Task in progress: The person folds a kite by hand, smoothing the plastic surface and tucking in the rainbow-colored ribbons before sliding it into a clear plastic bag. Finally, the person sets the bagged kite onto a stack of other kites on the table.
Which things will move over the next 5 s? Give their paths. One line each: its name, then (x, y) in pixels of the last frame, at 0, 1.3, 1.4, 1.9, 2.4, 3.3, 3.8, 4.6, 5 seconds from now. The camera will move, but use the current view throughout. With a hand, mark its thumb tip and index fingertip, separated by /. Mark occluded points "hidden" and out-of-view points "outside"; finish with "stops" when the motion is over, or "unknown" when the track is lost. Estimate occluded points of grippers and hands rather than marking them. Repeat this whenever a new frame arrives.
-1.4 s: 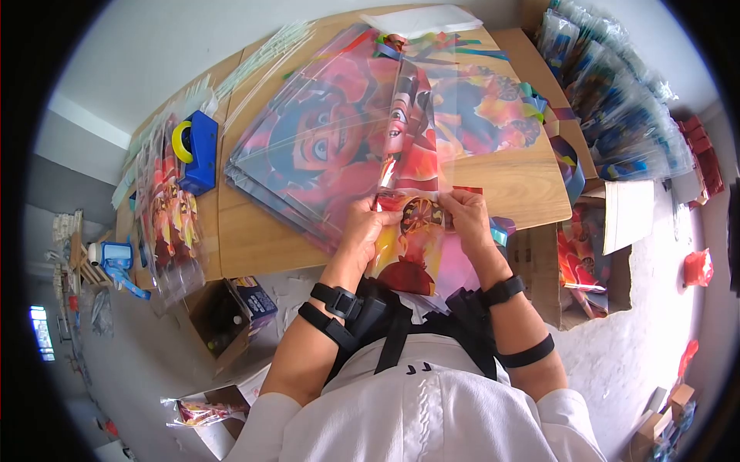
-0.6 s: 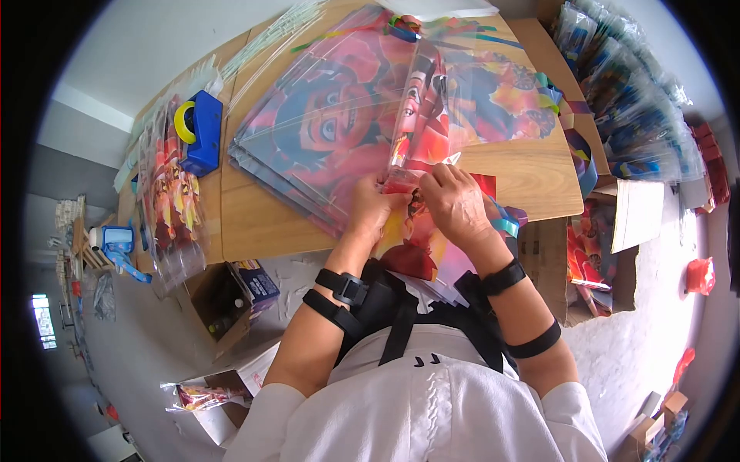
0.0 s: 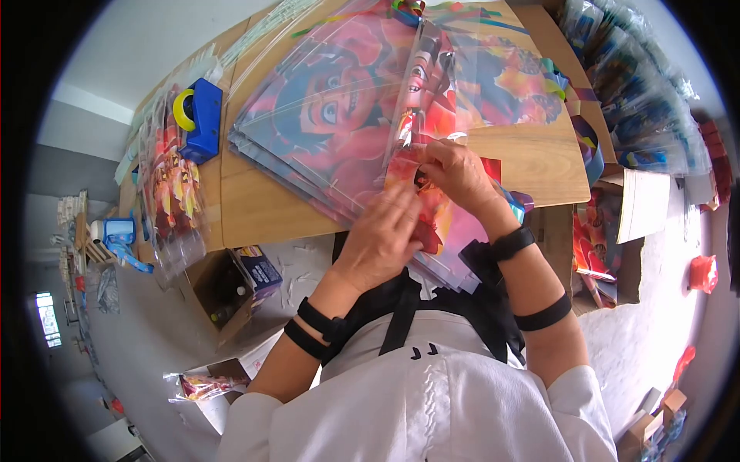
folded red kite in clear plastic bag: (427, 121) (417, 114) (416, 107) (431, 73) (440, 84) (446, 73) (450, 72) (434, 89) (302, 65)
left hand: (414, 235)/(411, 188) (392, 206)/(394, 215) (394, 197)/(398, 205) (406, 162)/(411, 169) (383, 187)/(383, 184) (463, 146)/(458, 109) (459, 127)/(453, 93) (402, 144)/(398, 144) (313, 119)/(311, 112)
right hand: (426, 165)/(431, 160) (441, 155)/(442, 148) (436, 161)/(437, 156) (427, 189)/(426, 181) (442, 195)/(442, 191) (459, 201)/(468, 208) (461, 198)/(466, 208) (466, 161)/(470, 155) (438, 168)/(435, 169)

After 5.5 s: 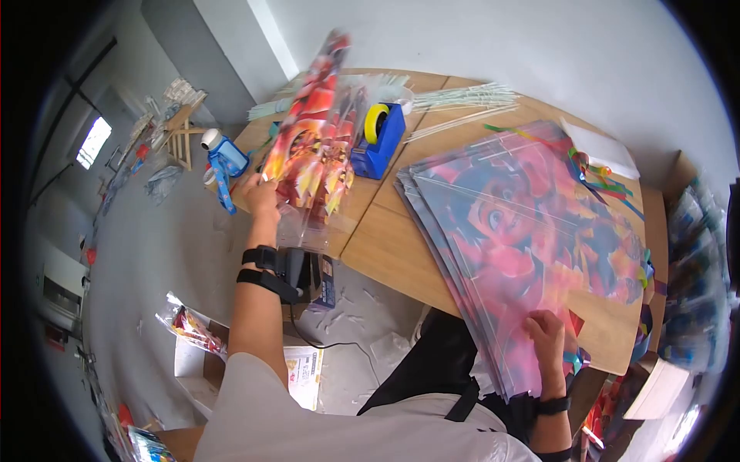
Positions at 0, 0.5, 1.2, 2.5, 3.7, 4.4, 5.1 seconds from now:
folded red kite in clear plastic bag: (303, 115) (294, 149) (289, 155) stops
left hand: (274, 180)/(272, 176) (301, 166)/(293, 159) (517, 263)/(529, 219) (501, 270)/(514, 231) (241, 190)/(242, 183) (448, 232)/(454, 209) (605, 288)/(606, 278)
right hand: (526, 322)/(529, 316) (499, 336)/(508, 329) (608, 317)/(607, 319) (610, 256)/(620, 234) (574, 272)/(574, 255) (560, 267)/(574, 242) (548, 309)/(551, 276)

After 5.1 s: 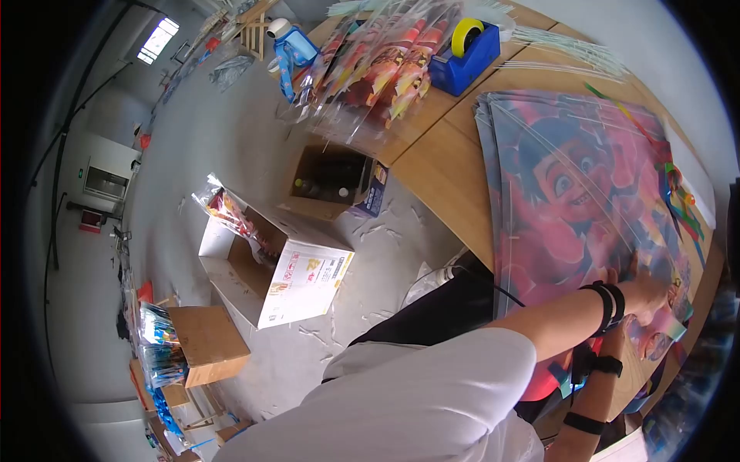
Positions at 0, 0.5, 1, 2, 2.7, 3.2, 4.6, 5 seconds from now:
red cartoon kite with rainbow ribbons: (584, 208) (595, 229) (612, 245) (596, 240) (585, 233) (578, 231) (588, 234) (597, 241)
left hand: (642, 322)/(648, 311) (569, 264)/(588, 269) (620, 280)/(623, 284) (594, 200)/(594, 180) (577, 179)/(569, 175) (573, 185)/(564, 176) (619, 188)/(593, 201) (613, 207)/(598, 207)
right hand: (583, 310)/(602, 277) (610, 282)/(645, 263) (662, 332)/(675, 329) (668, 320)/(685, 322) (655, 311)/(675, 315) (610, 258)/(634, 238) (579, 234)/(613, 220) (633, 294)/(656, 298)

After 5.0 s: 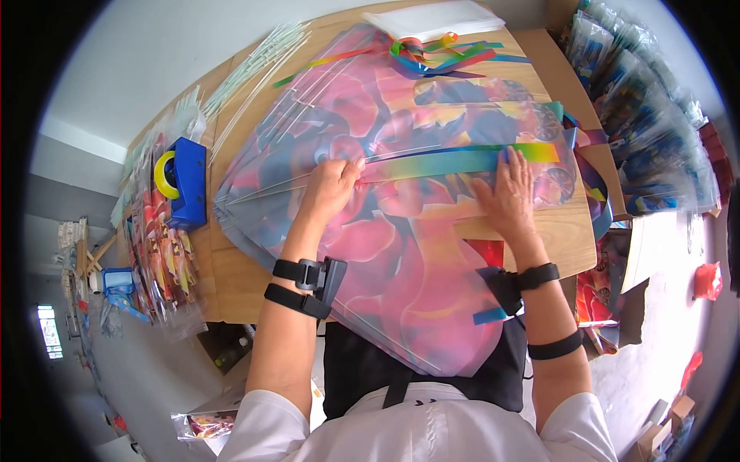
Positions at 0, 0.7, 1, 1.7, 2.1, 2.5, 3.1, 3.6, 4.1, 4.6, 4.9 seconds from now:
red cartoon kite with rainbow ribbons: (393, 191) (386, 193) (377, 207) (375, 209) (381, 194) (399, 184) (407, 167) (390, 151) (388, 148) (393, 147) (379, 148)
left hand: (362, 160)/(360, 171) (350, 204)/(355, 180) (308, 300)/(315, 266) (319, 289)/(322, 269) (321, 234)/(347, 211) (338, 224)/(360, 207) (302, 163)/(302, 177) (281, 165)/(293, 168) (262, 159)/(268, 160) (291, 136)/(282, 153) (234, 156)/(243, 174)
right hand: (476, 181)/(504, 152) (424, 216)/(423, 174) (423, 215)/(422, 173) unknown

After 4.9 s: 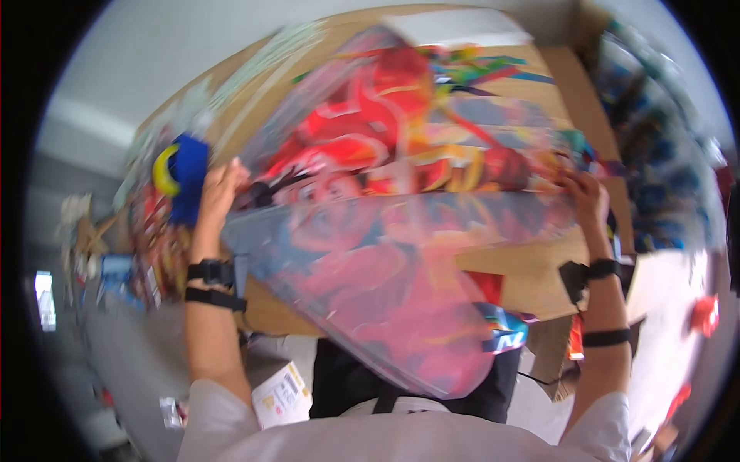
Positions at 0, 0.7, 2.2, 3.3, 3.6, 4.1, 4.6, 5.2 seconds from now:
red cartoon kite with rainbow ribbons: (387, 162) (382, 168) (397, 190) (386, 182) (394, 184) (398, 176) stops
left hand: (235, 160)/(244, 178) (231, 213)/(225, 220) (414, 271)/(427, 226) (396, 251)/(404, 214) (357, 142)/(330, 120) (352, 122)/(340, 124) (345, 117)/(345, 114) (345, 118)/(344, 116)
right hand: (569, 180)/(569, 176) (573, 193)/(583, 203) (571, 222)/(580, 227) (418, 256)/(420, 208) (416, 258)/(419, 207) (422, 255)/(421, 204) (428, 91)/(421, 89) (510, 121)/(511, 138)

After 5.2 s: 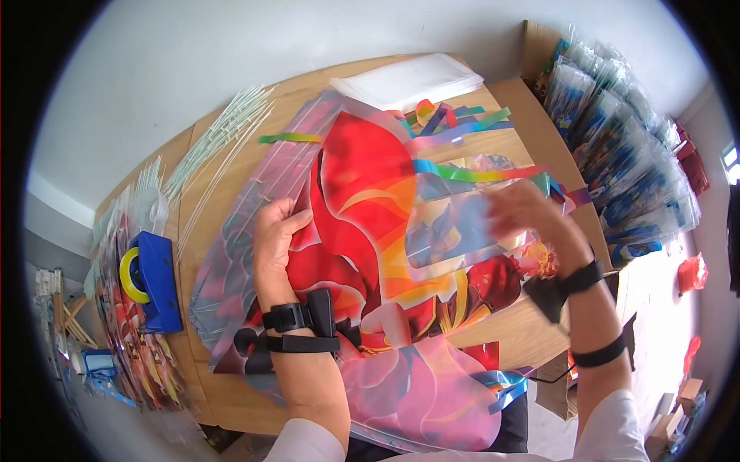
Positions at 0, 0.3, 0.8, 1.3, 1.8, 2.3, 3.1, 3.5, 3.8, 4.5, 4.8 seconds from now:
red cartoon kite with rainbow ribbons: (368, 260) (369, 260) (362, 268) (380, 266) (388, 271) (396, 272) (365, 288) (361, 287) (362, 281) stops
left hand: (310, 213)/(308, 210) (311, 210)/(307, 212) (311, 211)/(299, 223) (318, 210)/(310, 218) (334, 219)/(327, 219) (359, 245)/(352, 242) (299, 285)/(299, 282) (292, 293)/(276, 273) (308, 283)/(267, 253) (302, 277)/(271, 248) (297, 275)/(274, 257)
right hand: (484, 193)/(485, 206) (444, 129)/(420, 133) (349, 194)/(347, 176) (317, 261)/(308, 253) (323, 279)/(309, 262) (314, 309)/(303, 286) (347, 288)/(344, 242) unknown

